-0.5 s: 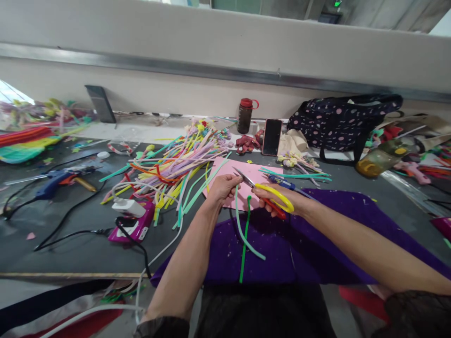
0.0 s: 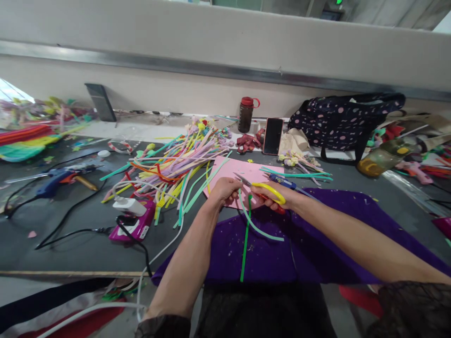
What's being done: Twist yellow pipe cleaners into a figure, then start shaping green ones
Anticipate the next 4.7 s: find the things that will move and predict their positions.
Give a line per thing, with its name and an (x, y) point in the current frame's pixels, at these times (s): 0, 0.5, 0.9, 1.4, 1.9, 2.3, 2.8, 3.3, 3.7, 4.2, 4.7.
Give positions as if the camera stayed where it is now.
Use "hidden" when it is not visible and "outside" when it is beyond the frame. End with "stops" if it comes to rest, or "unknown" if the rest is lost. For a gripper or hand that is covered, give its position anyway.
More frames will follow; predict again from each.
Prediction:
mint green pipe cleaner: (254, 226) (245, 225) (239, 223) (246, 219) (238, 217) (230, 208) (237, 216) (230, 214) (228, 213) (224, 208) (227, 207)

